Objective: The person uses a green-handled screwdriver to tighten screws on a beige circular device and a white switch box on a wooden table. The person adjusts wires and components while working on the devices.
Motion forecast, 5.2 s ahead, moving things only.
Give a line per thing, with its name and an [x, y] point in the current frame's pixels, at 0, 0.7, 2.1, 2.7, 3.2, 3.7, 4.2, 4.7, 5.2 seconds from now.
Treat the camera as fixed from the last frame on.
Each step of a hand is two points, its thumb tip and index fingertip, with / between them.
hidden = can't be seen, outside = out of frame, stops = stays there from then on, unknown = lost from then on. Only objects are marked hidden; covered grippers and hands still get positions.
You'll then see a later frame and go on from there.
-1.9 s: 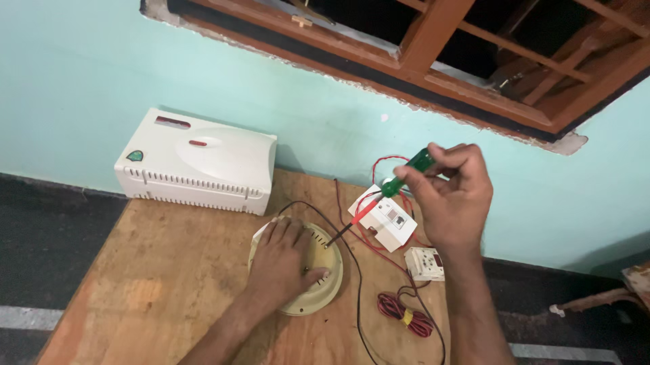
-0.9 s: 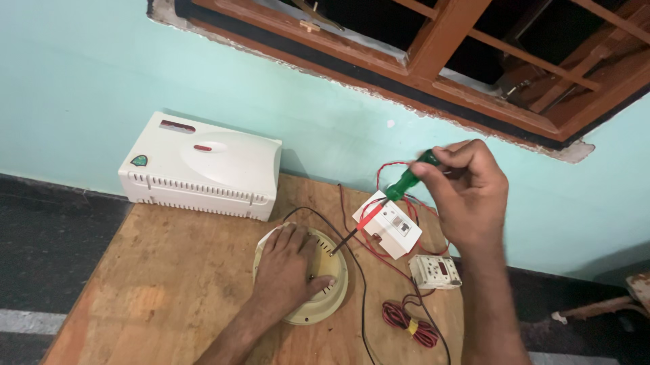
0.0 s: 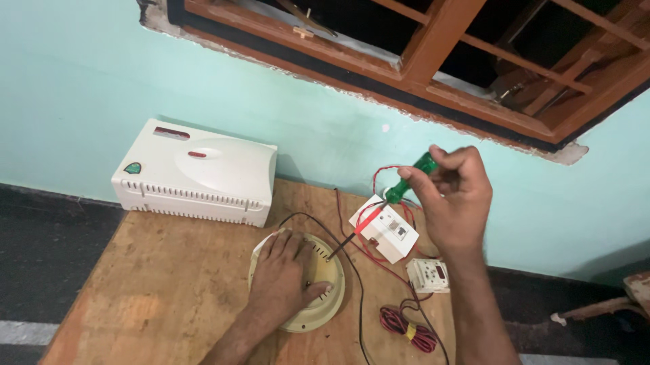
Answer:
left hand: [327, 288]/[310, 242] [326, 288]/[309, 241] [339, 249]/[340, 244] [338, 252]/[336, 249] [338, 252]/[338, 247] [337, 252]/[338, 247] [337, 251]/[338, 246] [336, 250]/[338, 245] [321, 273]/[324, 264]
right hand: [414, 168]/[437, 161] [414, 165]/[429, 159] [367, 211]/[366, 205] [362, 218]/[357, 212] [360, 212]/[369, 206] [369, 213]/[367, 206] [370, 212]/[377, 204] [367, 211]/[370, 203] [366, 226]/[374, 203]

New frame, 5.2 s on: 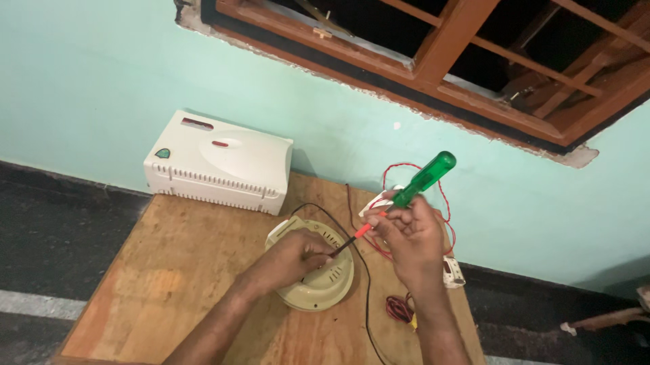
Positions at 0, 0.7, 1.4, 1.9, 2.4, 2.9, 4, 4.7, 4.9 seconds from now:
green-handled screwdriver: [396, 204] [383, 209] [386, 222] [369, 221] [379, 220] [364, 223] [390, 194] [367, 173] [364, 173]
left hand: [332, 261]/[335, 254] [328, 265]/[330, 259] [328, 267]/[331, 259] [292, 244]/[283, 219] [287, 241]/[274, 226] [288, 241]/[276, 225] [292, 230]/[296, 211] [308, 228]/[323, 219] [309, 228]/[323, 220]
right hand: [376, 217]/[384, 197] [368, 219]/[377, 197] [424, 192]/[440, 163] [417, 180]/[403, 200] [446, 164]/[422, 190] [420, 167]/[406, 199] [457, 146]/[431, 160] [418, 116]/[398, 132] [414, 118]/[392, 129]

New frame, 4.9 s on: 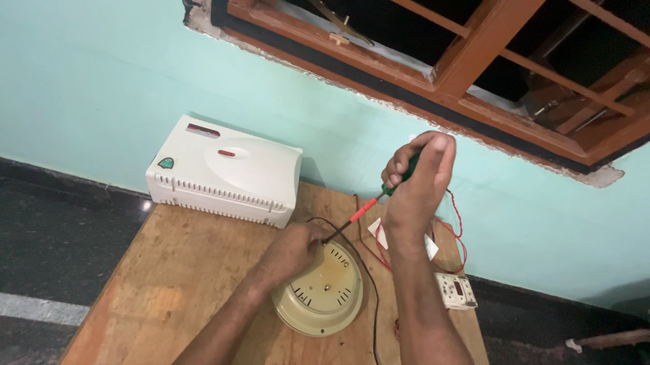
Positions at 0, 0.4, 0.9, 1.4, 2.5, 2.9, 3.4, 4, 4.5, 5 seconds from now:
green-handled screwdriver: [384, 194] [367, 188] [364, 190] [401, 204] [357, 207] [349, 209] [344, 208] [349, 204] [353, 203] [351, 208]
left hand: [317, 242]/[332, 234] [317, 248]/[329, 240] [320, 245]/[323, 244] [339, 252]/[345, 247] [312, 254]/[318, 247] [315, 257]/[317, 248] [313, 258]/[316, 249] [310, 272]/[315, 249] stops
right hand: [443, 137]/[416, 147] [388, 160]/[395, 132] [377, 162]/[388, 133] [434, 172]/[448, 146] [379, 178]/[398, 150] [363, 185]/[388, 156] [359, 170]/[379, 167] [366, 170]/[393, 164] [373, 170]/[400, 160] [367, 175]/[401, 165]

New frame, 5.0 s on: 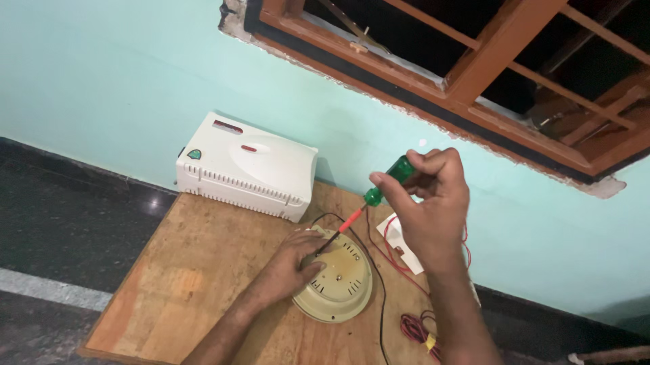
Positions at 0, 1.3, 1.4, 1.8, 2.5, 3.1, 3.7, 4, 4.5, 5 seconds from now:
green-handled screwdriver: [369, 202] [370, 202] [366, 199] [360, 202] [367, 199] [366, 202] [365, 203] [373, 202] [402, 228] [407, 232]
left hand: [323, 269]/[329, 244] [323, 268]/[327, 242] [324, 268]/[328, 242] [324, 269]/[330, 247] [325, 267]/[329, 243] [325, 268]/[330, 245] [324, 268]/[329, 246] [327, 255]/[325, 255] [352, 276]/[345, 273] [352, 277]/[346, 275]
right hand: [384, 172]/[417, 163] [384, 169]/[414, 163] [381, 174]/[404, 161] [377, 176]/[401, 161] [387, 177]/[410, 171] [389, 183]/[402, 168] [376, 182]/[407, 162] [391, 189]/[415, 156] [421, 218]/[452, 189] [431, 221]/[459, 193]

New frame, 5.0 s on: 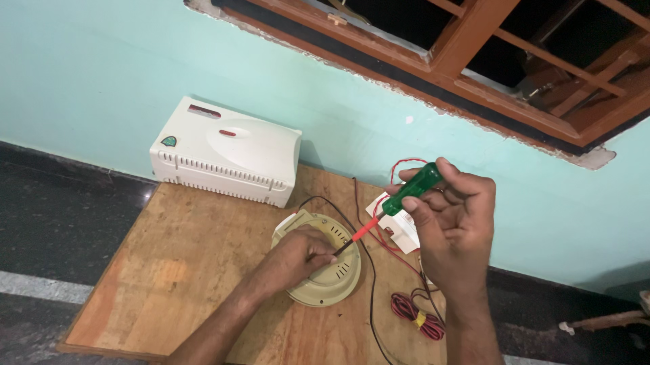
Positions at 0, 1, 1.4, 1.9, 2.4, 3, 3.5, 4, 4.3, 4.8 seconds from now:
green-handled screwdriver: [386, 212] [396, 220] [408, 194] [403, 188] [400, 190] [396, 183] [404, 182] stops
left hand: [336, 260]/[331, 258] [333, 271]/[334, 259] [350, 241]/[347, 237] [348, 238]/[347, 236] [347, 238]/[346, 237] [316, 233]/[318, 224] [320, 232]/[321, 220] [320, 232]/[323, 220] [317, 236]/[320, 222] [346, 270]/[328, 221]
right hand: [410, 199]/[437, 169] [413, 200]/[455, 183] [430, 173]/[463, 155] [427, 169]/[447, 146] [421, 174]/[445, 156] [420, 161]/[439, 148] [435, 145]/[459, 144] [432, 145]/[458, 149] stops

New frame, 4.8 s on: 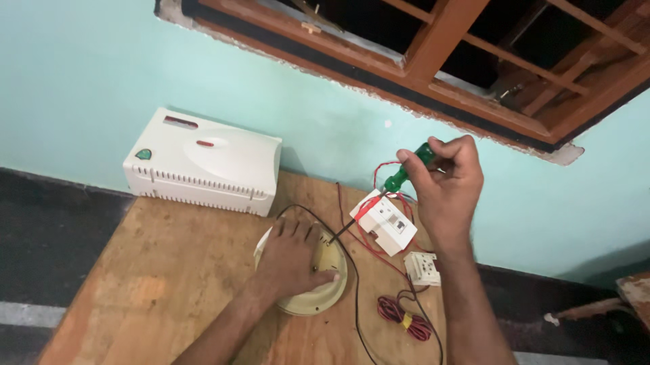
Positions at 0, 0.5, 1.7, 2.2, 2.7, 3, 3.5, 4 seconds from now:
green-handled screwdriver: [387, 190] [388, 187] [392, 190] [390, 170] [381, 165] [383, 166] [391, 165] [389, 167]
left hand: [335, 278]/[315, 229] [334, 284]/[313, 229] [316, 250]/[324, 228] [314, 232]/[320, 216] [314, 232]/[319, 214] stops
right hand: [410, 150]/[439, 152] [408, 151]/[432, 151] [409, 160]/[434, 160] [403, 137]/[428, 134] [392, 138]/[408, 129] [396, 139]/[412, 128] [400, 131]/[425, 124] [406, 130]/[430, 130]

